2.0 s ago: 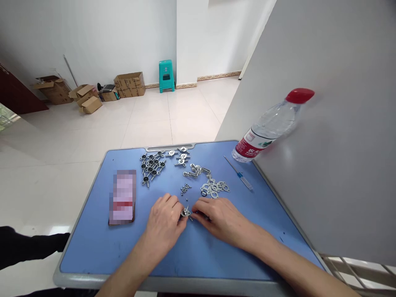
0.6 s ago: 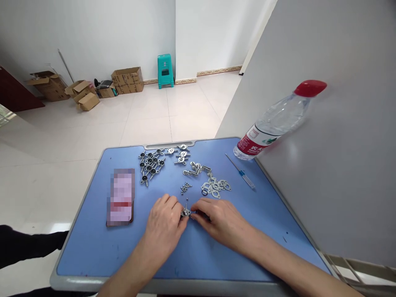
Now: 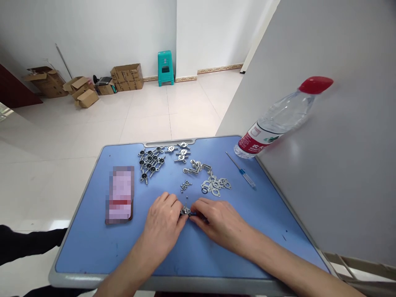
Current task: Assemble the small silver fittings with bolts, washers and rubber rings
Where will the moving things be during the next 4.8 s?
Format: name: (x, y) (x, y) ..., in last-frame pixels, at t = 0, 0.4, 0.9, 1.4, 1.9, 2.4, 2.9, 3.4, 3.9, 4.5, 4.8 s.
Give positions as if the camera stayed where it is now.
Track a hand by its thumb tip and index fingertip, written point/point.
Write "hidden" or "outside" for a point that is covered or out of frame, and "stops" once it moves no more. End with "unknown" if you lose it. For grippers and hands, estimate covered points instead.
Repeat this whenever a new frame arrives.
small silver bolt: (187, 197) (187, 197) (187, 197) (187, 197) (187, 197) (187, 197) (187, 196) (188, 209) stops
right hand: (195, 217)/(193, 216) (195, 217)/(195, 219) (195, 215)/(196, 219) (195, 216)/(197, 221) (198, 208)/(197, 211) (194, 198)/(191, 200) (190, 194)/(187, 196) (192, 207)/(189, 212) stops

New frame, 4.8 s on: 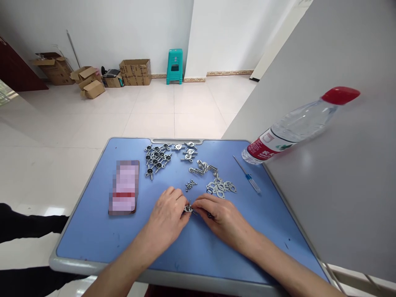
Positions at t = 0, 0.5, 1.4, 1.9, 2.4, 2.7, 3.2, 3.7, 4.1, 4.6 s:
silver hex key: hidden hidden hidden (234, 218) (216, 211) (206, 206) (200, 208) stops
right hand: (198, 206)/(191, 211) (197, 205)/(193, 213) (214, 197)/(205, 195) (217, 184)/(208, 186) (218, 187)/(210, 195) (212, 194)/(208, 201) (206, 201)/(199, 205) (207, 205)/(191, 191) stops

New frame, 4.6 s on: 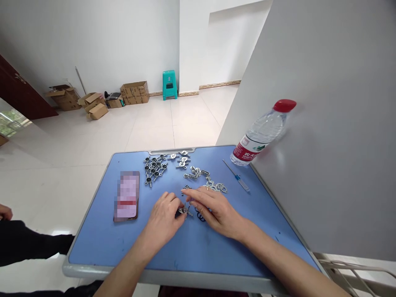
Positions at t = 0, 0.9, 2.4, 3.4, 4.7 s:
silver fitting with flange: (184, 210) (184, 211) (184, 211) (186, 214) (190, 217)
left hand: (181, 212)/(182, 215) (182, 211)/(182, 213) (181, 211)/(181, 214) (185, 241)/(184, 249) (184, 218)/(187, 219)
right hand: (195, 202)/(181, 191) (194, 205)/(183, 198) (194, 199)/(192, 193) (191, 198)/(186, 197) (196, 198)/(189, 196)

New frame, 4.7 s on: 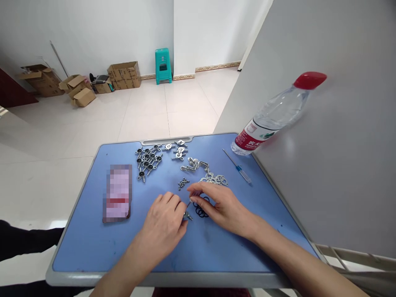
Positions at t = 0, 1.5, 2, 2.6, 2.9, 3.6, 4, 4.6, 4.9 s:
silver fitting with flange: (187, 215) (183, 212) (180, 211) stops
silver hex key: (189, 204) (189, 205) (192, 181) hidden hidden hidden hidden hidden hidden
small silver bolt: hidden hidden hidden hidden (186, 184) (179, 207) stops
left hand: (181, 216)/(184, 216) (178, 212)/(183, 217) stops
right hand: (194, 196)/(187, 194) (199, 196)/(189, 194) (193, 181)/(189, 180) (195, 182)/(192, 187) (200, 187)/(192, 194) (185, 201)/(182, 210) (188, 204)/(183, 210) stops

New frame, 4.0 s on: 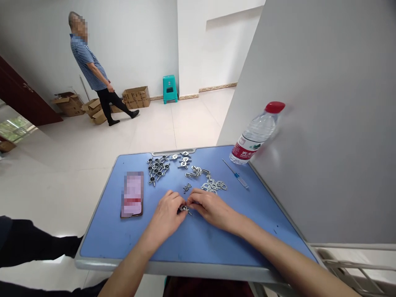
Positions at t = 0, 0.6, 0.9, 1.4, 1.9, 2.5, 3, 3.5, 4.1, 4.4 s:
right hand: (192, 204)/(188, 209) (192, 206)/(188, 210) (192, 207)/(188, 210) (198, 207)/(189, 212) (199, 203)/(189, 202) (198, 196)/(190, 195) (197, 200)/(189, 203) (197, 203)/(191, 209) (190, 208)/(186, 206) (194, 205)/(180, 197)

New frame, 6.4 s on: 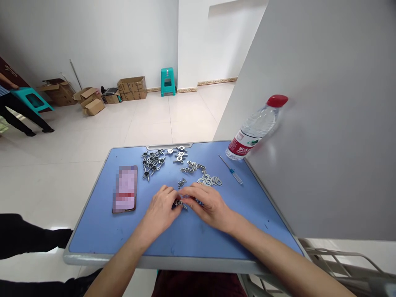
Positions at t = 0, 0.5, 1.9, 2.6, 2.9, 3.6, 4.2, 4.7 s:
right hand: (185, 198)/(178, 197) (188, 196)/(180, 194) (187, 196)/(180, 194) (189, 195)/(181, 191) (189, 196)/(180, 193) (186, 198)/(176, 196) (181, 201)/(170, 201) (178, 198)/(172, 198)

